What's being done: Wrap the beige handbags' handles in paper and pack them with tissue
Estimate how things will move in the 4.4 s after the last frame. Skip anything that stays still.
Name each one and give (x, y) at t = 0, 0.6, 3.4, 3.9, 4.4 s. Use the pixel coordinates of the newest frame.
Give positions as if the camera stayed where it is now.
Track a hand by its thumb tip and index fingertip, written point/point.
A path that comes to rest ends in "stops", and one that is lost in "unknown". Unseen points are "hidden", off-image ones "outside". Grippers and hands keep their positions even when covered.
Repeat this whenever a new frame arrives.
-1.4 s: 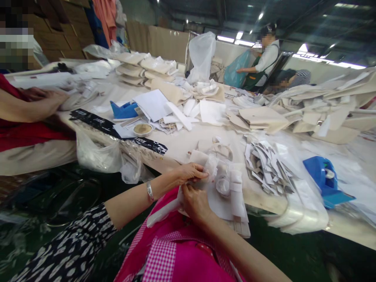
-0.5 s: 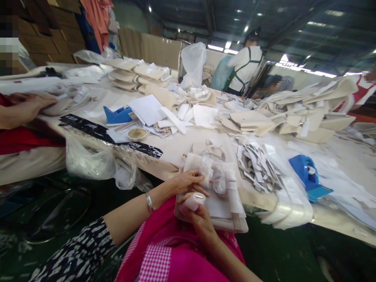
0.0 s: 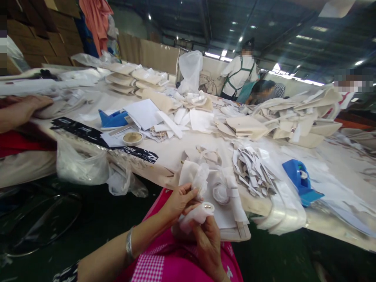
beige handbag covered in tissue: (211, 196) (209, 196) (207, 155) (207, 155) (203, 184)
white handle wrapping sleeve: (197, 215) (196, 205) hidden hidden (189, 179)
left hand: (201, 190)/(199, 192) (195, 196)/(195, 203) unknown
right hand: (191, 218)/(191, 211) (194, 206)/(196, 201) (230, 139)/(232, 138) (234, 130)/(234, 132) (230, 143)/(229, 144)

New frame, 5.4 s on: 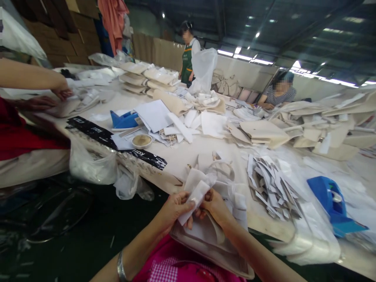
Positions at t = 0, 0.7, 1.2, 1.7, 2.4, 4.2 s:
left hand: (197, 202)/(198, 200) (194, 203)/(197, 201) (195, 203)/(197, 211) (196, 203)/(196, 212) (201, 205)/(200, 205) (195, 205)/(196, 207)
right hand: (194, 200)/(200, 193) (195, 203)/(196, 207) (198, 203)/(199, 206) (209, 205)/(201, 209) (199, 196)/(197, 202) (190, 200)/(193, 206)

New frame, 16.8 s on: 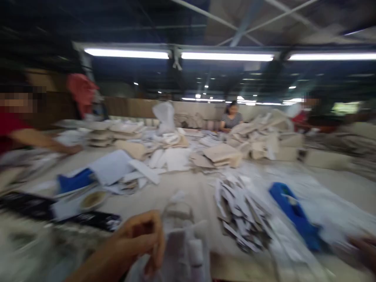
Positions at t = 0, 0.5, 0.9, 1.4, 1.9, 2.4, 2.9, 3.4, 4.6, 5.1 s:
small clear tape roll: hidden (224, 185) (182, 185) (138, 184) (128, 190) (120, 192) (112, 188) (112, 188) (73, 180) (55, 183)
brown hang tag with string: hidden outside outside (62, 276) (77, 264) hidden hidden hidden hidden hidden

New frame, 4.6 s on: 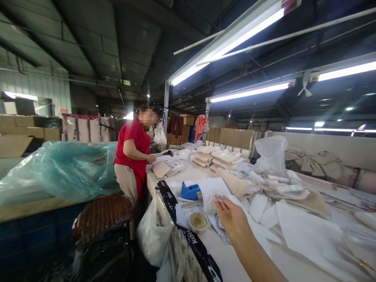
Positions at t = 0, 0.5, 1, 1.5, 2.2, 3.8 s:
small clear tape roll: (212, 204) (201, 199) (199, 197) (178, 184) (178, 184) hidden
right hand: (222, 197)/(224, 195) (215, 193)/(218, 189) (207, 187)/(210, 183) (215, 232)/(215, 210) outside outside

